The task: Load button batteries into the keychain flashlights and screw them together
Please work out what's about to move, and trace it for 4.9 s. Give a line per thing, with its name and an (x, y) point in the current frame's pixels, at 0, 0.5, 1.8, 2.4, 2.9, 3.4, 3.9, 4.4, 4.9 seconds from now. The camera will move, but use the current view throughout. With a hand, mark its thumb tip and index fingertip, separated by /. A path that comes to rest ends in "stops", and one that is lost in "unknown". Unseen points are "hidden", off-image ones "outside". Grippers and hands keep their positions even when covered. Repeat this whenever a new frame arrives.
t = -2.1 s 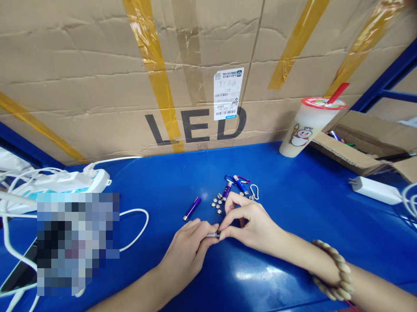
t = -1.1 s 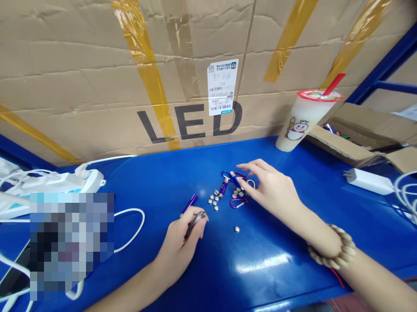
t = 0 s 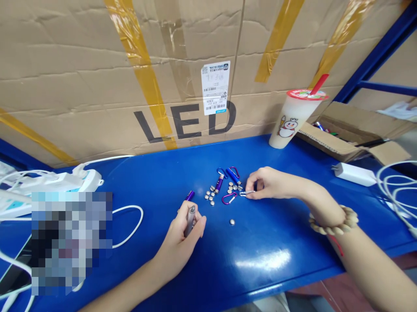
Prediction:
silver flashlight body: (190, 219) (192, 221) hidden (194, 237) (226, 199) (210, 198) (208, 198) (212, 201) (213, 202)
flashlight end cap with silver carabiner: (247, 192) (220, 211) hidden (223, 242) (244, 188) (225, 201) (220, 194) (223, 195) (226, 183)
right hand: (246, 197)/(247, 196) (218, 216)/(218, 211) unknown

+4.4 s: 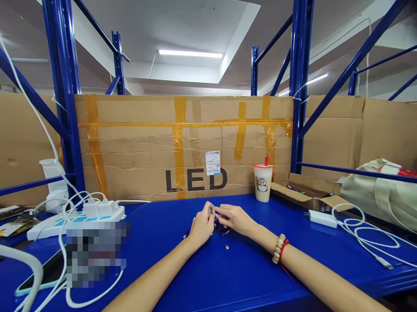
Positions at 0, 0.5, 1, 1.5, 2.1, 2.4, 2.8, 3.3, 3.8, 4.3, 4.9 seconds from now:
silver flashlight body: (210, 211) (211, 210) (215, 210) (214, 210) (210, 209) (203, 208) (193, 213) (178, 220) (165, 226) hidden hidden
flashlight end cap with silver carabiner: (218, 214) (220, 204) (217, 206) (215, 206) (213, 204) (210, 205) (189, 197) (189, 202) (189, 207) (189, 212) (189, 212)
left hand: (213, 211)/(213, 214) (215, 209)/(214, 208) (217, 213)/(218, 211) (217, 213)/(217, 210) (213, 209)/(213, 209) (206, 206)/(207, 205) (187, 201)/(191, 200) (191, 214)/(189, 213) (200, 210)/(193, 215) (181, 218)/(172, 217) (173, 213)/(168, 212)
right hand: (215, 216)/(216, 218) (222, 205)/(217, 204) (219, 207)/(214, 203) (218, 209)/(213, 206) (219, 209)/(212, 202) (221, 208)/(212, 199) (220, 211)/(213, 201) (223, 209)/(218, 202) (225, 210)/(221, 211) (225, 210)/(221, 211) (222, 207)/(220, 209)

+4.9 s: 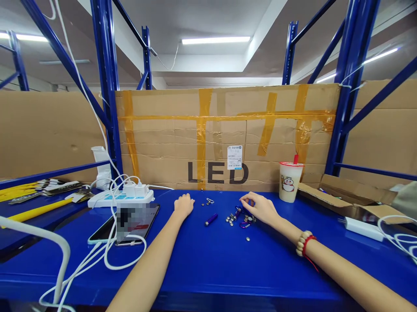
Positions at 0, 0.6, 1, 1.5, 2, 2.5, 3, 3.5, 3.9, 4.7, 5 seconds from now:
left hand: (194, 201)/(190, 199) (193, 199)/(189, 197) (193, 199)/(189, 197) (200, 194)/(197, 192) (210, 195)/(210, 194) (212, 196)/(213, 195) (211, 201)/(210, 199) (204, 203)/(200, 201) (209, 203)/(208, 201) (212, 197)/(211, 198) (214, 194)/(212, 201)
right hand: (243, 201)/(240, 203) (202, 185)/(207, 187) (202, 186)/(206, 187) (199, 182)/(202, 185) (211, 191)/(210, 191) (213, 193)/(211, 194) (212, 200)/(211, 200) (215, 201)/(214, 199) (214, 203)/(214, 201) (215, 200)/(213, 200) (216, 196)/(215, 196)

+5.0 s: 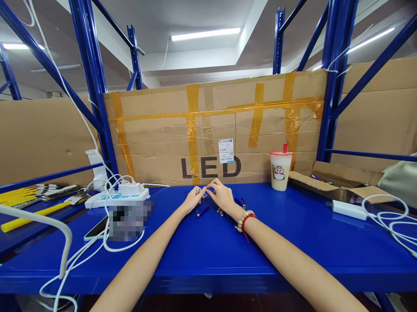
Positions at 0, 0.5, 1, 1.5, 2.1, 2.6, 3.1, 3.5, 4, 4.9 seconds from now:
right hand: (207, 189)/(207, 189) (204, 191)/(203, 190) (203, 193)/(202, 194) (209, 193)/(206, 192) (207, 194)/(206, 194) (206, 192)/(206, 192) (203, 190)/(202, 190) (204, 192)/(203, 192) (205, 199)/(201, 195) (205, 200)/(203, 198)

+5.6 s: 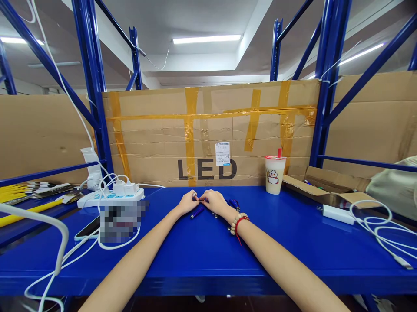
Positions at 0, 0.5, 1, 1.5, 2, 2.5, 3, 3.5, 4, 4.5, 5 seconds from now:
right hand: (201, 201)/(201, 200) (201, 201)/(201, 200) (201, 202)/(203, 201) (201, 202)/(205, 201) (201, 200)/(205, 199) (201, 198)/(204, 196) (200, 196)/(203, 195) (203, 190)/(205, 191) (204, 186)/(203, 189) (199, 193)/(200, 198) (198, 198)/(199, 201)

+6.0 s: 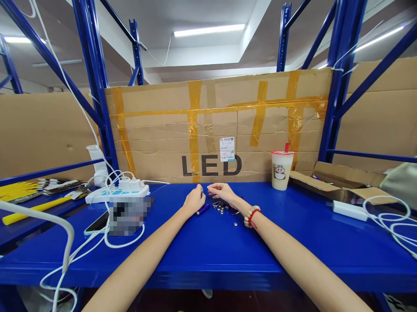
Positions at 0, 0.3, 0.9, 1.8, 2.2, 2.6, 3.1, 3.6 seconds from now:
flashlight end cap with silver carabiner: (218, 205) hidden hidden (214, 194) (214, 189) (214, 187) (210, 191) (208, 187)
right hand: (207, 188)/(206, 189) (208, 193)/(213, 197) (203, 201)/(212, 203) (210, 189)/(212, 191) (212, 185)/(211, 185) (211, 186)/(212, 185) (209, 191)/(210, 191) (208, 188)/(207, 188)

